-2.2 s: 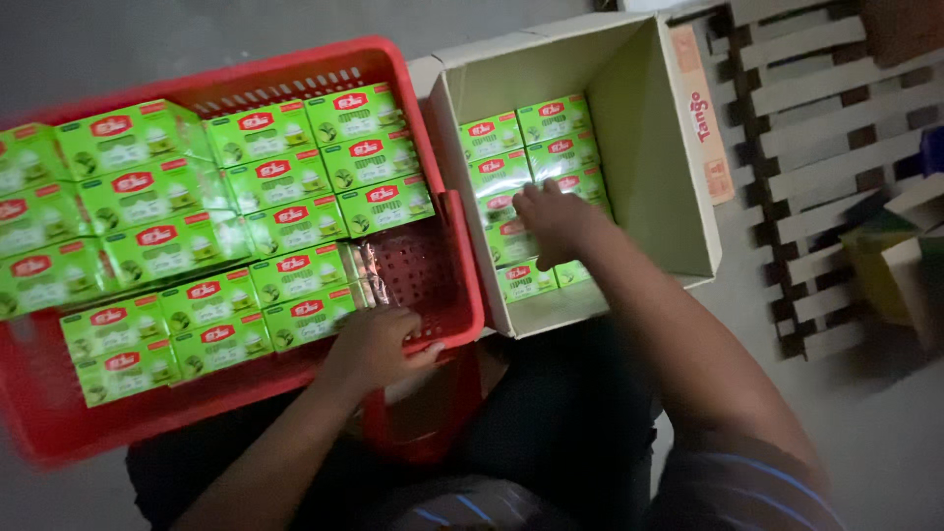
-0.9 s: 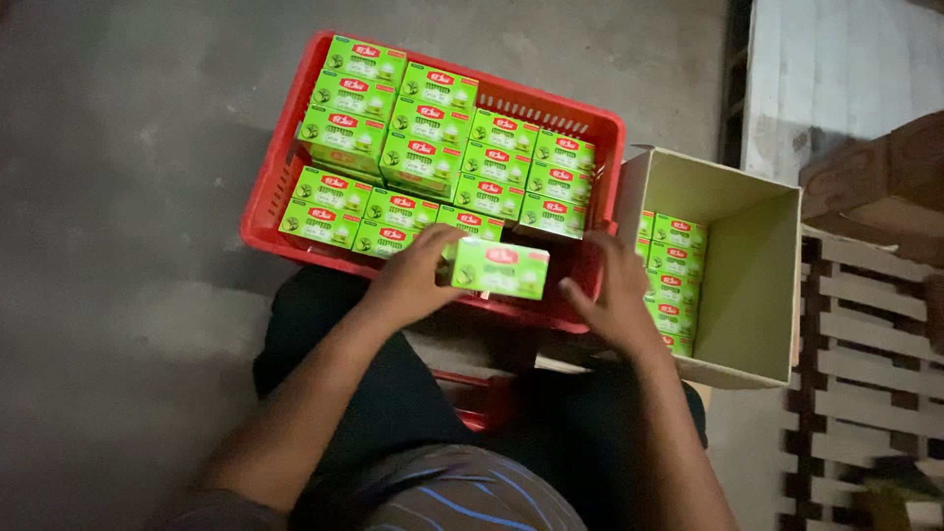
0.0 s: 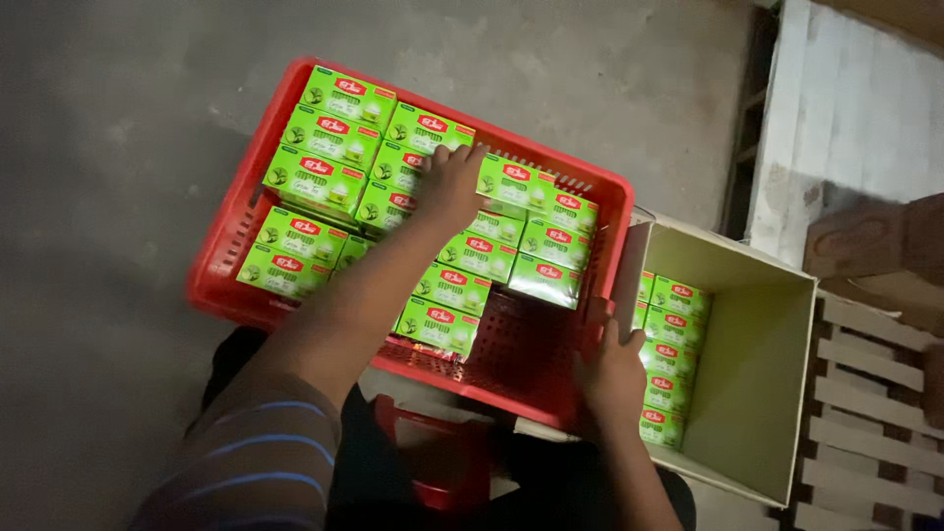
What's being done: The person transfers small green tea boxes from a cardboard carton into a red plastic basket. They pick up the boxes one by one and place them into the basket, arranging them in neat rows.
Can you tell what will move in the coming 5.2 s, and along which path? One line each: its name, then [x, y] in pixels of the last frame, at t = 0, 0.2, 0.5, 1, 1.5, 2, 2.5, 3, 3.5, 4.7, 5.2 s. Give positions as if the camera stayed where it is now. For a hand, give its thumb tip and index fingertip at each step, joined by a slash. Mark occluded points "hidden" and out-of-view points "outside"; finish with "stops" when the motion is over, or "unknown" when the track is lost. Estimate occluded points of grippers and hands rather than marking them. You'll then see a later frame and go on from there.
green tea box: [515, 181] [508, 177] [503, 168] stops
green tea box: [612, 408] [612, 408] [612, 408] [612, 408] [612, 408] [612, 408] [612, 408] [602, 385] [626, 375] [519, 442] [496, 292]
left hand: [483, 206]/[483, 154] [473, 207]/[486, 163] [514, 248]/[528, 191] [512, 246]/[528, 184] [493, 318]/[498, 296] [502, 394]/[497, 381] [501, 384]/[487, 380] [500, 380]/[479, 383] [502, 379]/[481, 379] [488, 465]/[509, 406] [471, 316]/[487, 262]
right hand: [575, 362]/[605, 336] [572, 362]/[605, 332] [574, 361]/[604, 335] [571, 359]/[603, 334] [570, 361]/[601, 331] [583, 360]/[612, 330] [626, 371]/[629, 339] [614, 418]/[592, 373] [640, 413]/[622, 365] [539, 487]/[537, 403] [585, 353]/[627, 335]

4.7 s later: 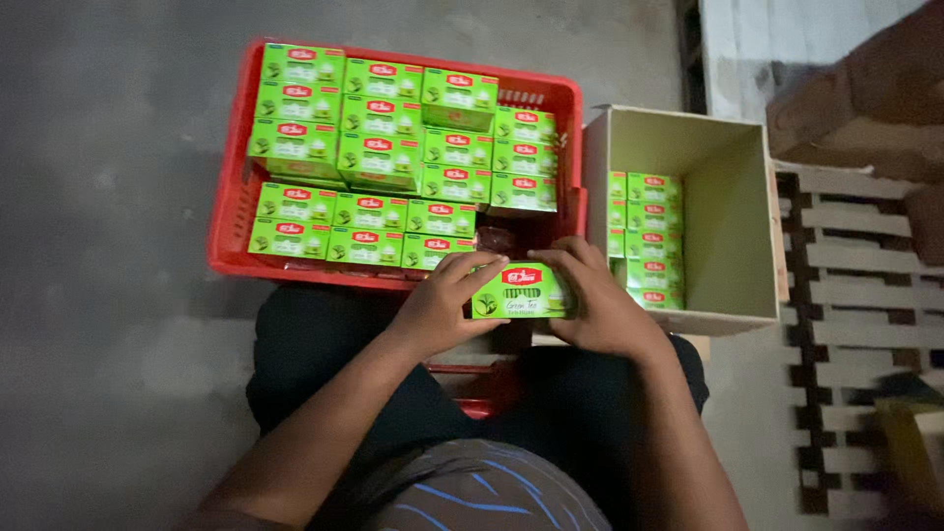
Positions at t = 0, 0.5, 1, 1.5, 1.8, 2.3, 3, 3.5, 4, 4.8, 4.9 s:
green tea box: [521, 289] [476, 189] [471, 134] [464, 130] stops
green tea box: [653, 274] [653, 274] [653, 274] [653, 274] [653, 274] [653, 274] [653, 274] [653, 274] [656, 281] [621, 279] [621, 281]
green tea box: [656, 299] [656, 299] [656, 299] [656, 299] [656, 299] [656, 299] [656, 299] [656, 299] [659, 306] [612, 301] [612, 301]
left hand: [504, 329]/[507, 269] [462, 222]/[463, 169] [452, 165]/[455, 122] [465, 159]/[471, 118] [465, 158]/[468, 115] [463, 167]/[466, 128] [499, 273]/[488, 282] [500, 275]/[485, 286] [500, 266]/[486, 283] [507, 264]/[488, 283] [510, 263]/[488, 284]
right hand: [549, 331]/[529, 260] [573, 246]/[608, 221] [574, 243]/[601, 220] [574, 242]/[601, 219] [574, 241]/[600, 217] [573, 241]/[600, 217] [573, 238]/[604, 218] [636, 214]/[618, 223] [636, 281]/[643, 284] [629, 298]/[642, 269] [632, 297]/[642, 270]

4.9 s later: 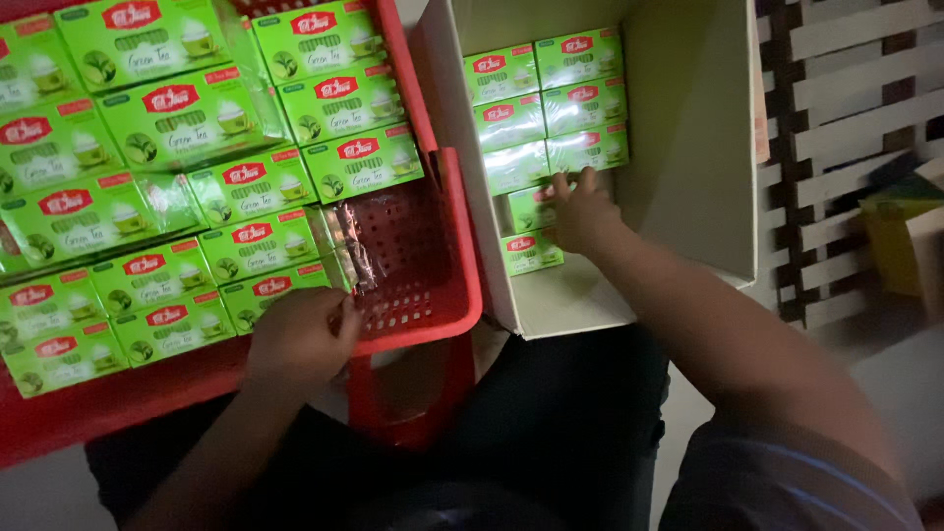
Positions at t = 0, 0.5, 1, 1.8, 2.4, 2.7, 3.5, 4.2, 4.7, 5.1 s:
green tea box: [540, 207] [534, 205] [595, 189] [339, 353] [218, 309] [213, 221] [229, 174] [215, 181] stops
left hand: [353, 306]/[338, 339] [352, 304]/[339, 329] [347, 315]/[333, 335] [318, 444]/[246, 373] [199, 393]/[142, 315] [207, 296]/[126, 225] [229, 226]/[162, 178] [221, 238]/[166, 194] [351, 314]/[342, 294] [292, 276]/[238, 216]
right hand: [558, 224]/[564, 184] [573, 235]/[551, 181] [612, 267]/[661, 198] [386, 418]/[374, 353] [425, 264]/[458, 195] [430, 272]/[453, 205] [437, 279]/[445, 224] [443, 272]/[448, 220] [446, 268]/[451, 216] [442, 272]/[452, 225]

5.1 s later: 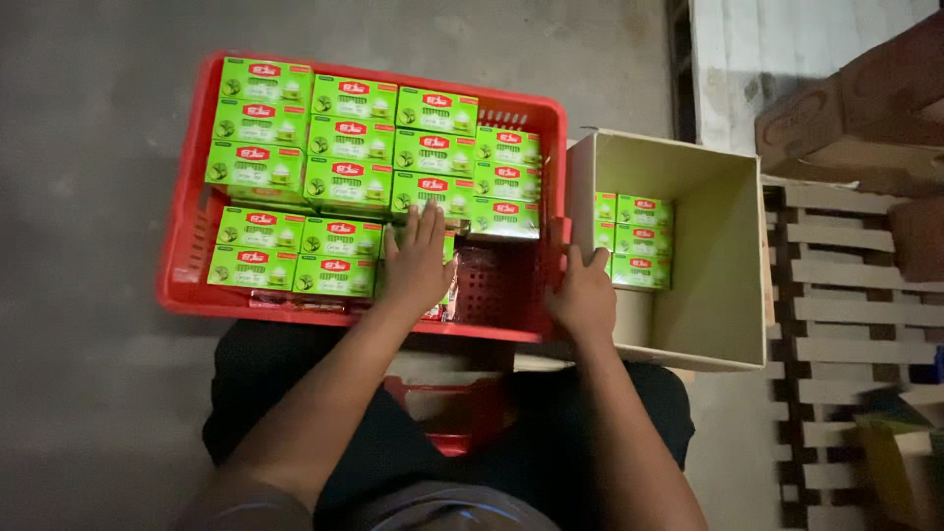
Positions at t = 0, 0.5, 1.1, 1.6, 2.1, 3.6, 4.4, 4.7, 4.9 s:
green tea box: hidden hidden [604, 323] [604, 323] [590, 325] [556, 322] [474, 232] [521, 155] [534, 129]
left hand: [451, 268]/[442, 219] [445, 266]/[436, 216] [483, 310]/[474, 312] [482, 304]/[470, 320] [478, 305]/[466, 322] [488, 334]/[490, 278] [453, 283]/[442, 216] [499, 203]/[489, 140] [517, 173]/[507, 112]
right hand: [550, 299]/[568, 269] [553, 300]/[566, 266] [554, 296]/[566, 270] [608, 261]/[615, 244] [624, 368]/[585, 322] [584, 357]/[596, 305] [553, 274]/[604, 238] [546, 278]/[574, 253] [551, 277]/[566, 260]

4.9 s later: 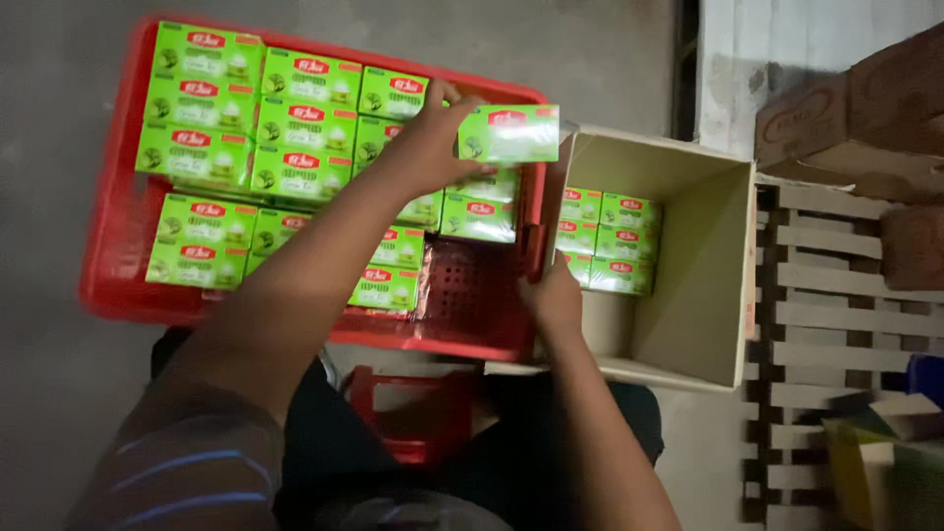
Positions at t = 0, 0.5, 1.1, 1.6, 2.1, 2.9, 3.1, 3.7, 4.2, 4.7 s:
green tea box: [507, 134] [501, 110] [493, 120] [496, 122] [497, 120] [493, 128] [493, 128] [489, 117] stops
left hand: [489, 179]/[482, 109] [478, 153]/[473, 92] [487, 155]/[475, 95] [479, 176]/[487, 126] [481, 176]/[487, 124] [421, 308]/[414, 314] [420, 306]/[413, 314] [421, 292]/[416, 301] stops
right hand: [524, 287]/[542, 268] [524, 288]/[541, 267] [522, 284]/[539, 269] [524, 287]/[546, 266] [524, 287]/[552, 261] [527, 285]/[551, 263] [542, 281]/[572, 255] [502, 198]/[490, 142] [503, 192]/[493, 139] [506, 180]/[500, 138]

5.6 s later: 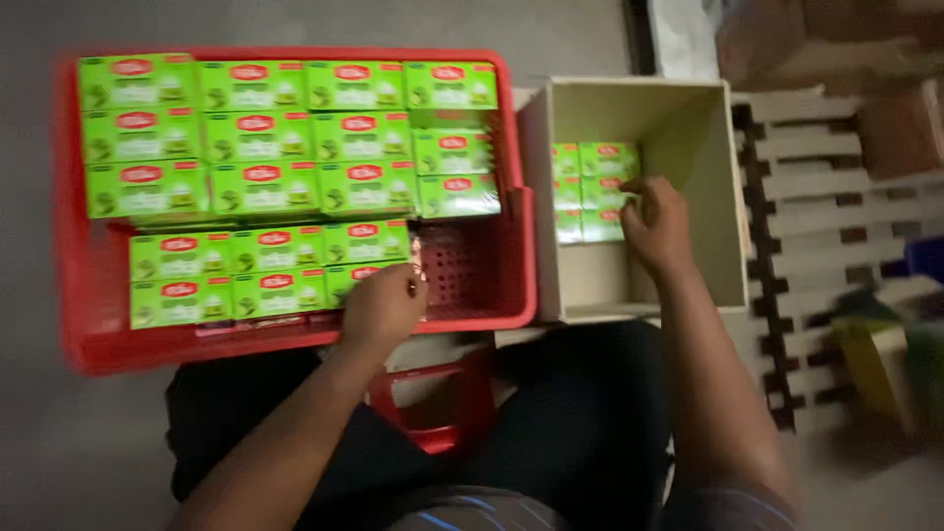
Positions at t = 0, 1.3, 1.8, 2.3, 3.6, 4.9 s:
green tea box: [606, 224] [605, 230] [607, 228] [608, 233] [602, 266] [460, 133]
left hand: [419, 289]/[412, 301] [419, 293]/[409, 313] [420, 294]/[418, 312] [422, 296]/[420, 312] [447, 329]/[445, 284] [440, 182]/[417, 117]
right hand: [627, 209]/[621, 194] [609, 249]/[603, 231] [610, 261]/[617, 227] [616, 263]/[622, 233] [614, 322]/[648, 256] [513, 257]/[541, 225]

